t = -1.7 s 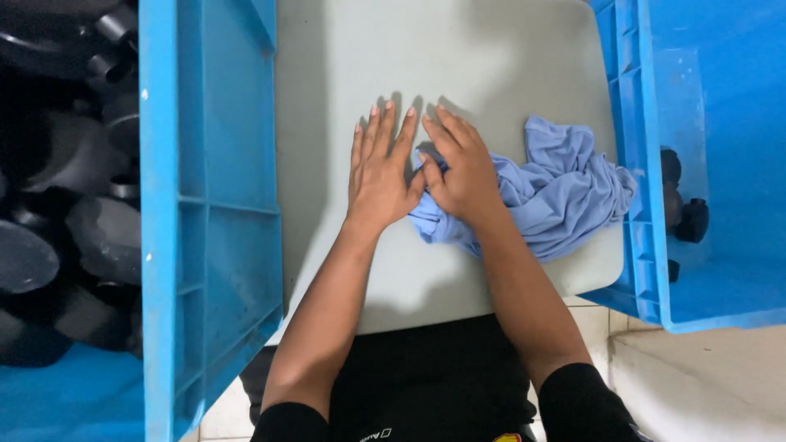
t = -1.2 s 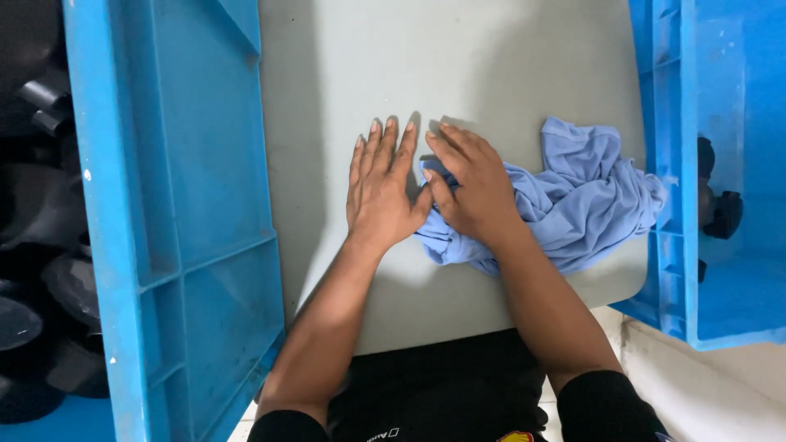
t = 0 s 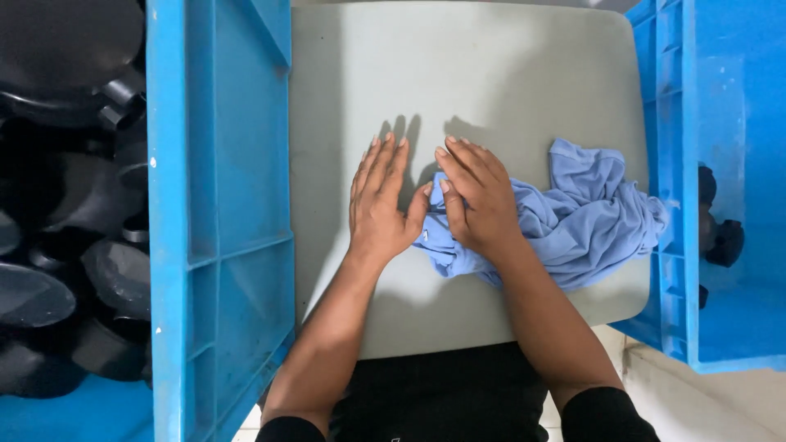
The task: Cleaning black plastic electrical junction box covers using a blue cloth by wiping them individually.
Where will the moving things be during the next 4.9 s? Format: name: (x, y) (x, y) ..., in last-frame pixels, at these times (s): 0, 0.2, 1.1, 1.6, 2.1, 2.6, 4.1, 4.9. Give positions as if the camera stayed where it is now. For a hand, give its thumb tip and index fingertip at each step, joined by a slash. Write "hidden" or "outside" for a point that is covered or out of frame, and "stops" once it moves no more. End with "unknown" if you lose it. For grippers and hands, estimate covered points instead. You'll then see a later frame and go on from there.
blue cloth: (562, 221) (562, 221) (562, 221) (562, 221) (562, 221) (562, 221) (562, 221) (593, 224)
round black plastic junction box: hidden hidden hidden hidden hidden outside (446, 239) (437, 211)
left hand: (427, 186)/(405, 142) (428, 183)/(412, 150) (386, 417)/(397, 409) outside outside (84, 329)/outside (448, 288)/(455, 219) (447, 260)/(438, 204)
right hand: (445, 181)/(435, 151) (447, 179)/(441, 152) (367, 266)/(367, 235) outside outside outside (474, 265)/(467, 242) (527, 188)/(532, 188)

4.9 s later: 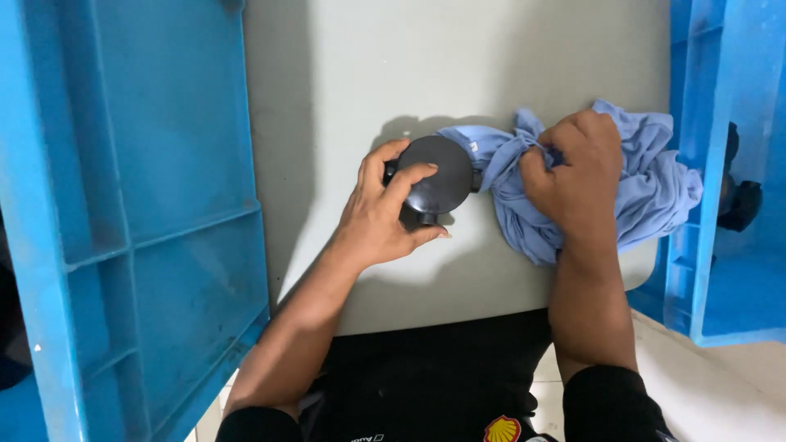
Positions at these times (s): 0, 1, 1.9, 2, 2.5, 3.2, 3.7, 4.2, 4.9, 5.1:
blue cloth: (608, 190) (593, 182) (598, 182) (598, 180) (598, 182) (604, 185) (596, 181) stops
round black plastic junction box: (432, 177) (431, 144) (432, 149) (432, 145) (436, 143) (430, 133) (427, 144) (423, 147) (425, 139) (434, 148)
left hand: (443, 231)/(434, 170) (445, 195)/(437, 104) (440, 194)/(443, 113) (440, 190)/(435, 110) (443, 186)/(426, 116) (443, 173)/(414, 104) (436, 193)/(434, 109) (440, 188)/(437, 114) (446, 186)/(414, 110) (438, 194)/(429, 123)
right hand: (536, 150)/(541, 149) (466, 152)/(464, 103) (474, 145)/(457, 115) (473, 136)/(461, 109) (478, 134)/(463, 111) (510, 125)/(503, 122) (451, 154)/(449, 142) (444, 155)/(441, 142) (446, 157)/(438, 153) (465, 136)/(462, 123)

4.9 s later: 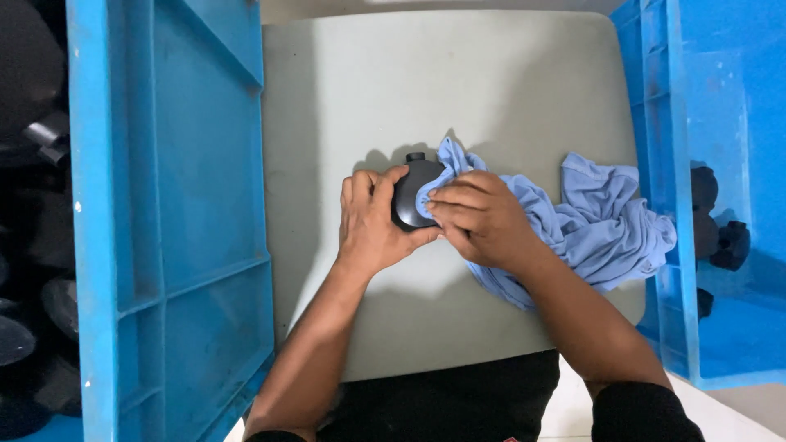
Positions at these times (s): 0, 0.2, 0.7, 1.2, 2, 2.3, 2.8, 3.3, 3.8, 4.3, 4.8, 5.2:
round black plastic junction box: (418, 194) (425, 201) (419, 204) (424, 194) (418, 202) (423, 208) (424, 206) (420, 205) (414, 206) (407, 212) (423, 201) (422, 196)
left hand: (439, 235)/(406, 170) (431, 242)/(420, 180) (433, 247)/(427, 173) (440, 235)/(414, 166) (438, 247)/(425, 176) (439, 242)/(430, 181) (440, 238)/(428, 176) (429, 247)/(431, 178) (432, 246)/(427, 178) (431, 244)/(421, 169) (435, 245)/(417, 173) (435, 231)/(414, 167)
right hand: (435, 210)/(428, 207) (452, 191)/(449, 180) (435, 212)/(429, 203) (436, 220)/(431, 215) (436, 216)/(427, 203) (446, 193)/(440, 175) (449, 211)/(453, 209) (449, 198)/(439, 193) (429, 222)/(420, 213) (422, 232)/(410, 218) (449, 198)/(444, 185) (434, 226)/(429, 224)

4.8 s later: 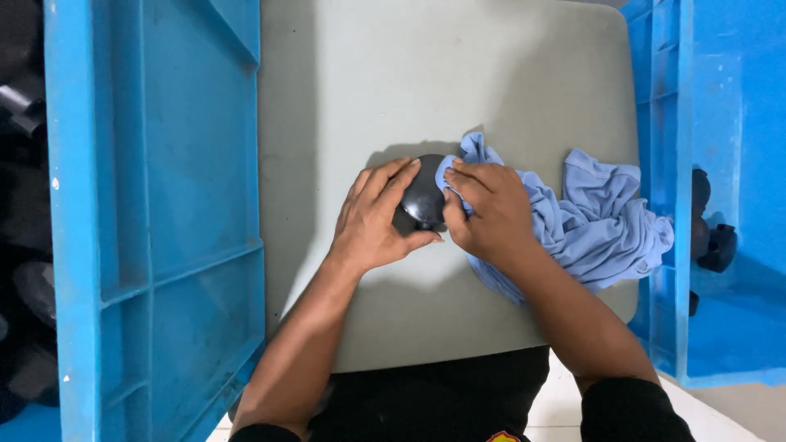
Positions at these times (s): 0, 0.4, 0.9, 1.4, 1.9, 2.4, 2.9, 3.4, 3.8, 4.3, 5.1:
left hand: (433, 239)/(418, 164) (434, 224)/(415, 158) (434, 223)/(431, 166) (429, 222)/(423, 163) (431, 212)/(420, 166) (431, 222)/(428, 172) stops
right hand: (450, 191)/(446, 177) (435, 219)/(429, 217) (453, 186)/(444, 174) (451, 190)/(438, 180) (436, 218)/(439, 216) (451, 204)/(446, 202) (435, 215)/(436, 215) (445, 207)/(431, 207) (437, 208)/(435, 204) (441, 201)/(441, 201) (435, 208)/(440, 214)

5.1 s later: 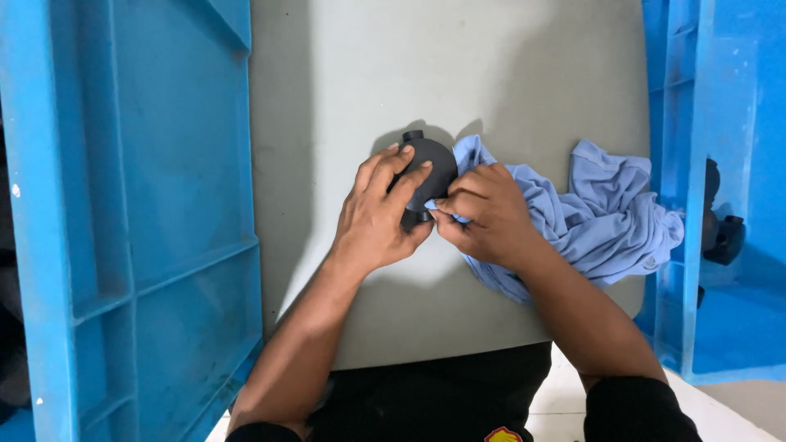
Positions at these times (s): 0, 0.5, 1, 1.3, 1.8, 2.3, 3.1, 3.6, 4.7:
right hand: (436, 203)/(441, 209) (444, 193)/(447, 194) (445, 209)/(440, 213) (463, 176)/(455, 174) (453, 197)/(441, 209) (455, 203)/(445, 209) (453, 203)/(443, 211) (453, 197)/(445, 196) (445, 189)/(440, 181)

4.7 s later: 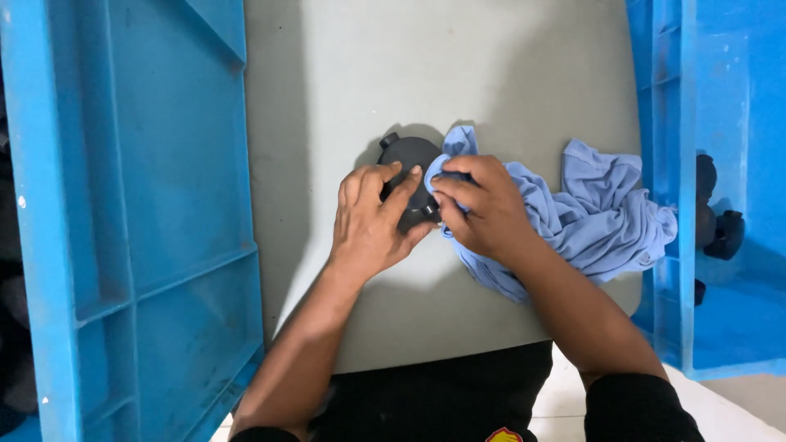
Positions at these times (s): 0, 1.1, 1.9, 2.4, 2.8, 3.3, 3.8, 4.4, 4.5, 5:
round black plastic junction box: (410, 176) (414, 183) (414, 184) (414, 178) (418, 182) (421, 190) (417, 205) (424, 189) (424, 190) (418, 196)
left hand: (432, 221)/(422, 173) (434, 215)/(427, 182) (428, 224)/(428, 183) (417, 207)/(423, 172) (429, 215)/(412, 169) (432, 212)/(418, 172) (431, 215)/(422, 176) (423, 208)/(410, 172) stops
right hand: (438, 192)/(433, 185) (436, 204)/(429, 204) (431, 213)/(426, 215) (433, 210)/(429, 212) (469, 197)/(464, 197) (449, 204)/(439, 198) (438, 214)/(426, 204) (473, 188)/(465, 184) (485, 179)/(478, 175) (464, 199)/(458, 197)

